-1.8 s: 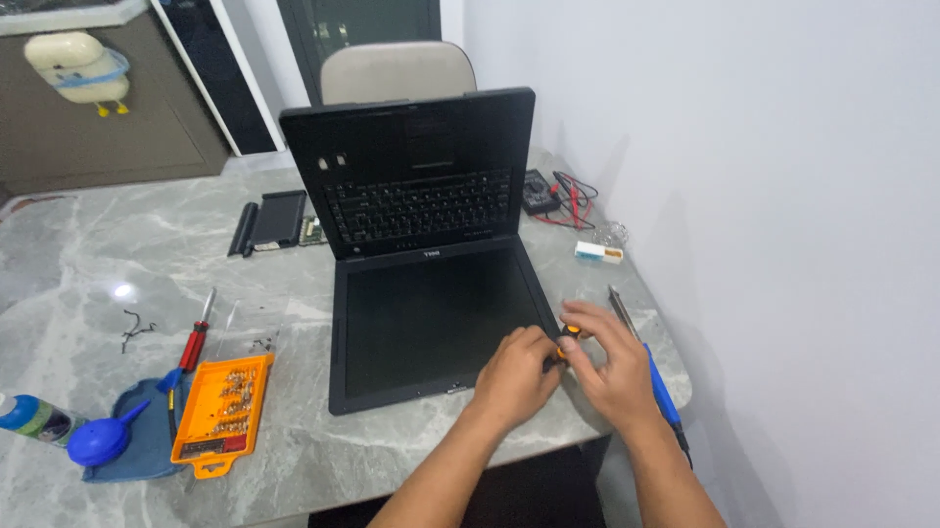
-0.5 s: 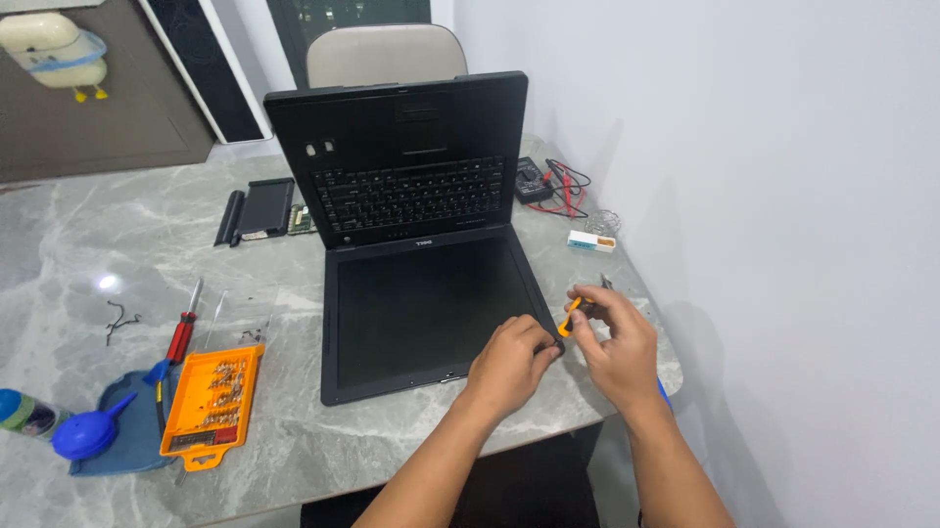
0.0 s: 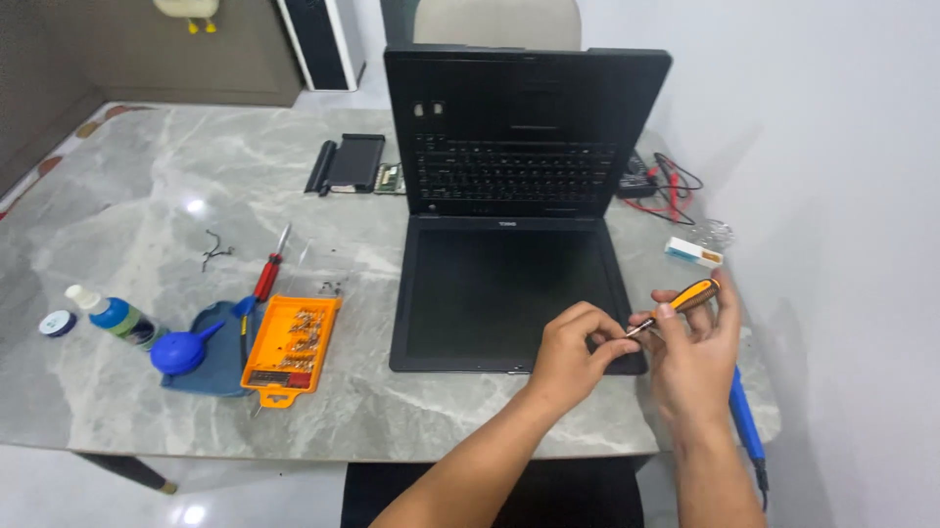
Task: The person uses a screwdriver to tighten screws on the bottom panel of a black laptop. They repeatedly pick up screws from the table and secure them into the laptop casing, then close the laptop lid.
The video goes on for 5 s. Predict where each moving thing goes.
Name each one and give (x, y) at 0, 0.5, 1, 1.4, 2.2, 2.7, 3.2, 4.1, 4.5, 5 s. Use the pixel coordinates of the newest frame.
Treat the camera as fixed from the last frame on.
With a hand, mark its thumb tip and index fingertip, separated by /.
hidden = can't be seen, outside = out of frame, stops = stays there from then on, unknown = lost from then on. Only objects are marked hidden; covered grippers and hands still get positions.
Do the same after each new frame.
orange and black screwdriver: (680, 304) (602, 287) (557, 308) (637, 310) (654, 349) (665, 373) (655, 365) (638, 349) (656, 320) hidden
left hand: (631, 343)/(622, 337) (492, 299)/(494, 295) (325, 272)/(318, 276) (316, 257)/(322, 252) (441, 430)/(436, 410) (446, 367)/(392, 308) (418, 342)/(412, 313) (441, 366)/(388, 299) (438, 367)/(396, 305) (423, 334)/(394, 291)
right hand: (661, 308)/(718, 273) (595, 282)/(616, 257) (545, 298)/(568, 268) (621, 305)/(646, 273) (666, 391)/(673, 396) (641, 345)/(643, 332) (623, 344)/(622, 325) (631, 348)/(619, 325) (635, 317)/(663, 300) (616, 286)/(633, 270)

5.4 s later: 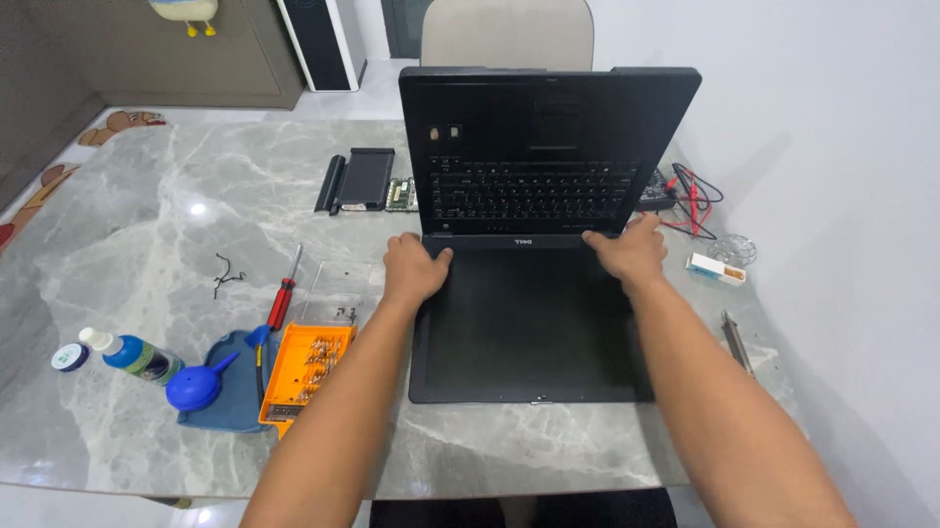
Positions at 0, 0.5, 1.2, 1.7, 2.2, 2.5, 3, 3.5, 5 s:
left hand: (445, 251)/(413, 241) (456, 248)/(420, 243) (459, 252)/(422, 242) (462, 256)/(427, 247) (457, 254)/(422, 247) (457, 255)/(423, 248) (458, 254)/(415, 245) (459, 255)/(418, 251) (643, 417)/(664, 404)
right hand: (595, 232)/(635, 226) (583, 232)/(643, 211) (583, 243)/(631, 221) (583, 246)/(626, 216) (590, 240)/(631, 216) (601, 248)/(632, 241) (609, 247)/(632, 255) (611, 250)/(628, 260) (607, 265)/(630, 269)

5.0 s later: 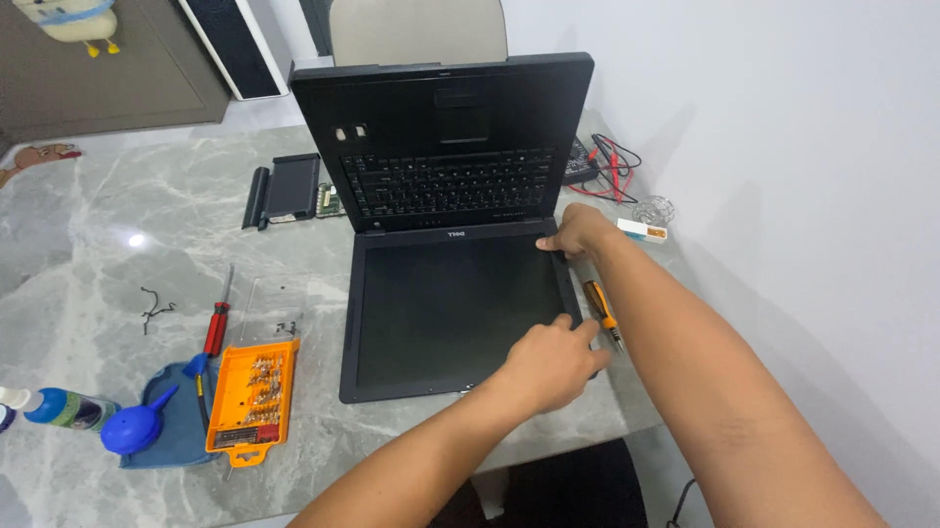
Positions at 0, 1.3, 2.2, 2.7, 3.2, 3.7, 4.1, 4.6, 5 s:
black Dell laptop: (457, 233) (456, 234) (456, 232) (455, 232) (454, 232) (454, 232) (457, 229) (441, 226) (430, 228)
left hand: (579, 377)/(597, 362) (585, 387)/(590, 374) (585, 371)/(591, 377) (595, 373)/(589, 376) (597, 377)/(594, 378) (596, 375)/(594, 379) (554, 380)/(555, 361) (400, 410)/(360, 371) (383, 431)/(354, 399)
right hand: (539, 239)/(562, 239) (540, 256)/(566, 254) (550, 267)/(559, 261) (543, 271)/(574, 263) (544, 270)/(573, 264) (542, 276)/(571, 272) (547, 269)/(569, 246) (454, 95)/(471, 42) (411, 95)/(437, 77)

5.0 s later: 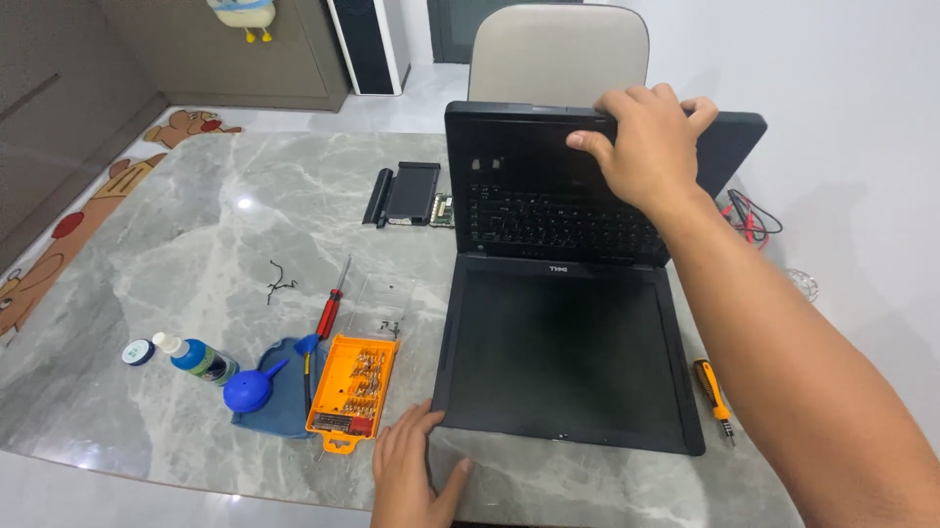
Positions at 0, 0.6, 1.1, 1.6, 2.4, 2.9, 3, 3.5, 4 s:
black Dell laptop: (561, 267) (524, 279) (492, 300) (494, 330) (497, 352) stops
left hand: (468, 456)/(444, 415) (467, 487)/(442, 433) (437, 470)/(373, 403) (460, 411)/(378, 309) (466, 426)/(428, 361) (473, 460)/(451, 410) (475, 460)/(455, 411) (475, 464)/(460, 434) (476, 467)/(467, 445)
right hand: (571, 133)/(599, 118) (521, 148)/(539, 125) (482, 195)/(480, 164) (474, 250)/(469, 213) (635, 370)/(635, 348) (734, 505)/(713, 481) (742, 503)/(723, 481) (673, 421)/(697, 406) (643, 329)/(690, 332)

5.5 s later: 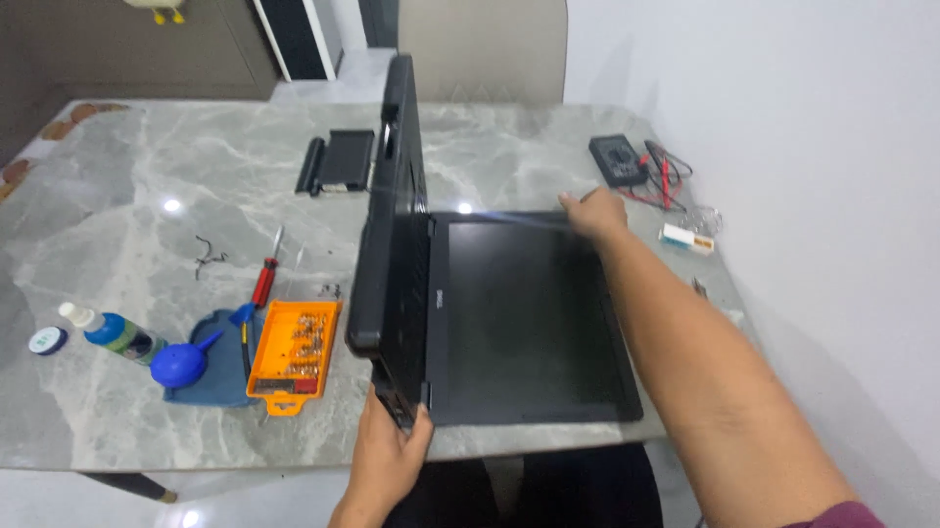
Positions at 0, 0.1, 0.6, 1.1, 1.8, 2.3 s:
right hand: (561, 193)/(579, 222) (556, 189)/(575, 206) (546, 188)/(563, 203) (543, 191)/(561, 212) (573, 235)/(583, 211) (576, 243)/(607, 249)

